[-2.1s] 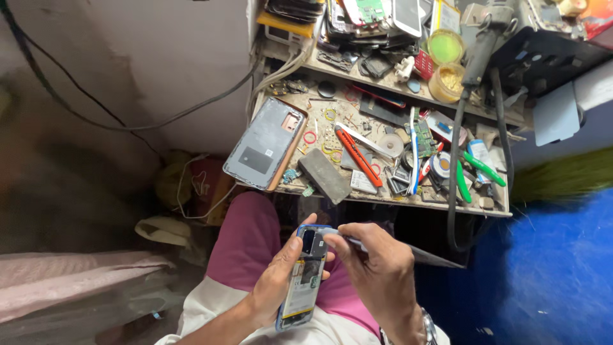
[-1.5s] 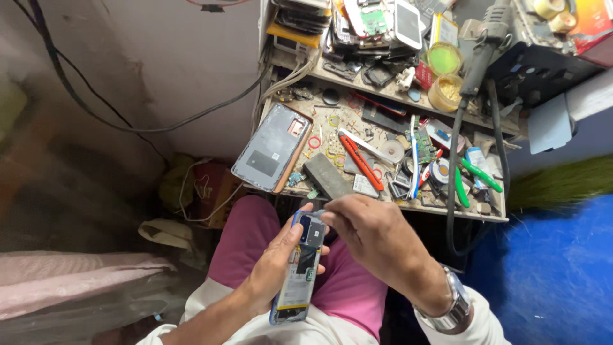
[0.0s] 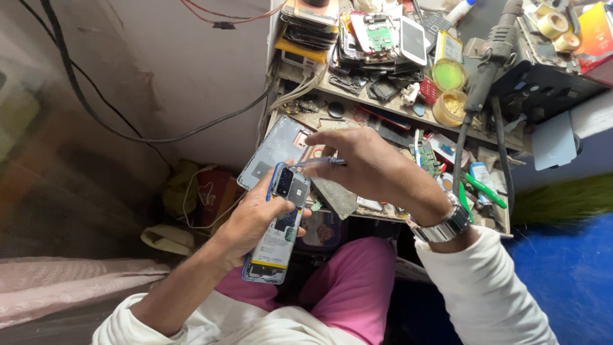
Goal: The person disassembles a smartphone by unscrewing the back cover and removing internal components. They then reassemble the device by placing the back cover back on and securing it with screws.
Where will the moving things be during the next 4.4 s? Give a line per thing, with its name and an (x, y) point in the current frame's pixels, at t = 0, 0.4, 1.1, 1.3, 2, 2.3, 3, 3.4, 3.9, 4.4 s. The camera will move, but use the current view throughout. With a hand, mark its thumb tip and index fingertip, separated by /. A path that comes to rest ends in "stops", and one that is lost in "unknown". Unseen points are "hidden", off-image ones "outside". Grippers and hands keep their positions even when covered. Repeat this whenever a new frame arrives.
blue smartphone with exposed battery: (277, 224) (276, 222) (230, 213) (207, 200) (196, 201) (198, 199) (238, 191) (237, 192) (233, 193) (281, 169)
small grey screwdriver: (323, 162) (320, 160) (345, 153) (340, 179) hidden hidden (327, 200) (331, 190) (294, 186) (378, 147)
grey phone back cover with brown case: (275, 153) (275, 153) (275, 153) (275, 153) (280, 152) (296, 141) (321, 119) stops
grey rectangular block: (335, 196) (335, 196) (335, 196) (327, 179) hidden hidden (363, 163) (363, 163) (363, 163) (362, 157)
left hand: (289, 205)/(293, 163) (289, 204)/(295, 162) (240, 189)/(251, 150) (211, 176)/(223, 144) (200, 177)/(218, 163) (202, 177)/(219, 161) (244, 174)/(259, 156) (244, 176)/(259, 158) (239, 177)/(257, 157) (285, 145)/(301, 127)
right hand: (309, 173)/(305, 151) (310, 170)/(302, 156) (323, 170)/(339, 150) (324, 193)/(344, 174) (310, 163)/(300, 158) (318, 162)/(318, 155) (323, 210)/(319, 191) (323, 192)/(319, 180) (300, 191)/(289, 172) (357, 149)/(362, 135)

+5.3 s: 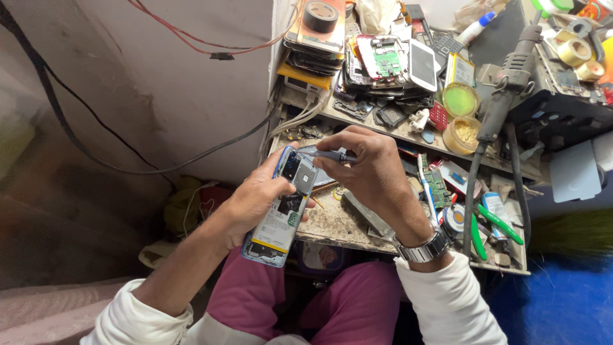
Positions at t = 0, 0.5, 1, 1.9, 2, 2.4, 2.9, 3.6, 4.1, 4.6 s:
blue smartphone with exposed battery: (281, 207) (280, 208) (257, 204) (273, 204) (272, 203) (281, 203) (293, 207) (291, 212) (287, 211) (288, 207)
small grey screwdriver: (329, 155) (330, 154) (355, 165) (326, 149) (327, 148) (367, 169) (368, 178) (348, 174) (343, 172) (344, 168)
left hand: (290, 190)/(297, 145) (289, 191)/(297, 147) (265, 187)/(273, 141) (282, 187)/(293, 145) (280, 187)/(292, 146) (288, 183)/(301, 144) (299, 188)/(313, 148) (298, 197)/(310, 153) (299, 195)/(308, 152) (302, 191)/(311, 148)
right hand: (317, 161)/(321, 147) (320, 161)/(324, 146) (344, 167)/(344, 153) (320, 159)/(317, 152) (324, 158)/(323, 149) (357, 177)/(359, 158) (357, 185)/(358, 171) (336, 174)/(336, 162) (329, 180)/(331, 158) (337, 162)/(333, 146)

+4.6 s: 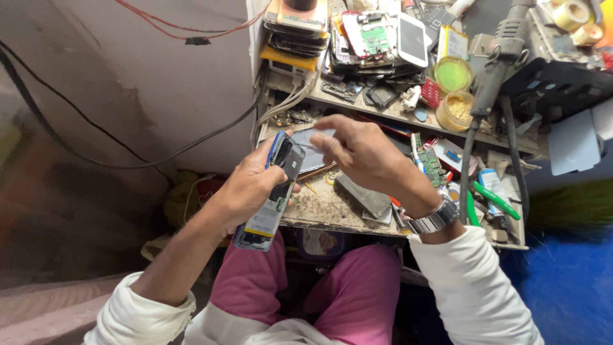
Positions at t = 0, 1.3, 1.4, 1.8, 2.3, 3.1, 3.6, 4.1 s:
small grey screwdriver: (324, 149) (314, 159) (312, 157) (329, 145) (323, 153) (318, 150) (318, 149) (326, 148)
left hand: (282, 174)/(291, 131) (266, 175)/(277, 133) (265, 175)/(278, 135) (262, 172)/(276, 129) (263, 171)/(281, 130) (269, 170)/(280, 127) stops
right hand: (314, 142)/(311, 127) (313, 158)/(316, 154) (311, 157)/(314, 153) (322, 150)/(321, 123) (313, 156)/(314, 142) (309, 144)/(310, 124) (312, 152)/(311, 125) (313, 154)/(316, 139)

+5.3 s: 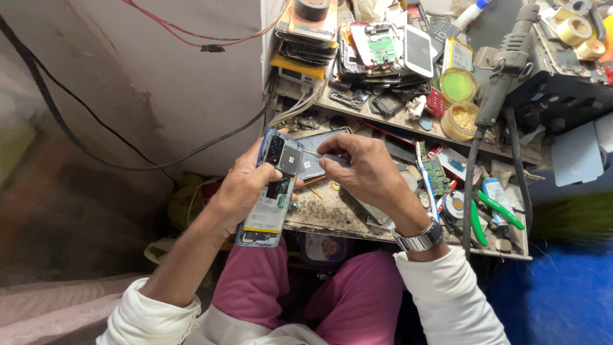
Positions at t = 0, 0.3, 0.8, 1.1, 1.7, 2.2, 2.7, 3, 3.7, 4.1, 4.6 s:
blue smartphone with exposed battery: (271, 189) (268, 189) (260, 188) (258, 188) (262, 189) (264, 190) (271, 188) (274, 187) (276, 186) (270, 187) (257, 189)
left hand: (275, 173)/(288, 134) (273, 174)/(284, 135) (263, 172)/(274, 131) (261, 172)/(274, 131) (262, 175)/(276, 131) (266, 176)/(279, 132) (278, 172)/(288, 131) (281, 172)/(293, 133) (284, 172)/(294, 133) (277, 171)/(290, 137) (259, 173)/(273, 131)
right hand: (322, 161)/(322, 150) (321, 161)/(320, 153) (323, 160)/(325, 156) (324, 151)/(321, 134) (317, 158)/(320, 145) (317, 157)/(321, 145) (317, 158)/(323, 139) (324, 155)/(326, 140) (324, 157)/(328, 142) (337, 158)/(336, 147) (314, 155)/(317, 151)

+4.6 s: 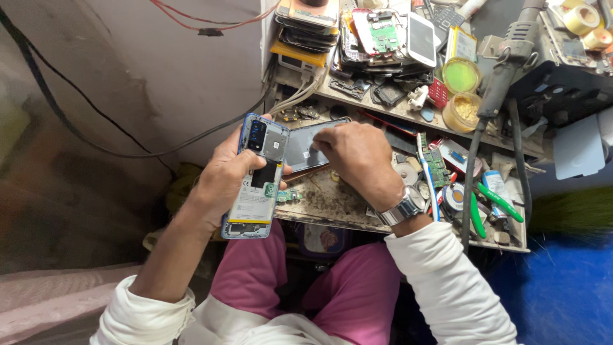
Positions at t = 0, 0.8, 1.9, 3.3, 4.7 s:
blue smartphone with exposed battery: (256, 176) (261, 186) (270, 192) (281, 192) (283, 173)
small grey screwdriver: (320, 146) (307, 144) (337, 161) (328, 159) (335, 138)
left hand: (258, 160)/(272, 117) (268, 167)/(284, 126) (267, 192)/(290, 137) (288, 184)/(295, 124) (297, 163)/(311, 119)
right hand: (314, 143)/(317, 140) (304, 137)/(309, 133) (323, 164)/(328, 146) (316, 169)/(313, 148) (322, 142)/(322, 127)

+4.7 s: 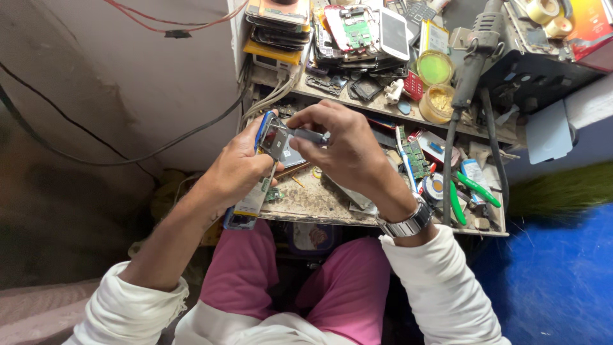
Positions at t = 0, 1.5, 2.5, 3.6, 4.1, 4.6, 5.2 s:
blue smartphone with exposed battery: (257, 172) (255, 174) (257, 170) (255, 169) (250, 169) (249, 176) (246, 163)
small grey screwdriver: (305, 134) hidden (309, 133) (310, 134) (304, 131) (278, 133) (311, 118)
left hand: (269, 161)/(282, 116) (268, 163)/(280, 130) (270, 160)/(278, 121) (277, 160)/(275, 126) (268, 160)/(265, 122) (263, 166)/(256, 124) (262, 152)/(265, 124)

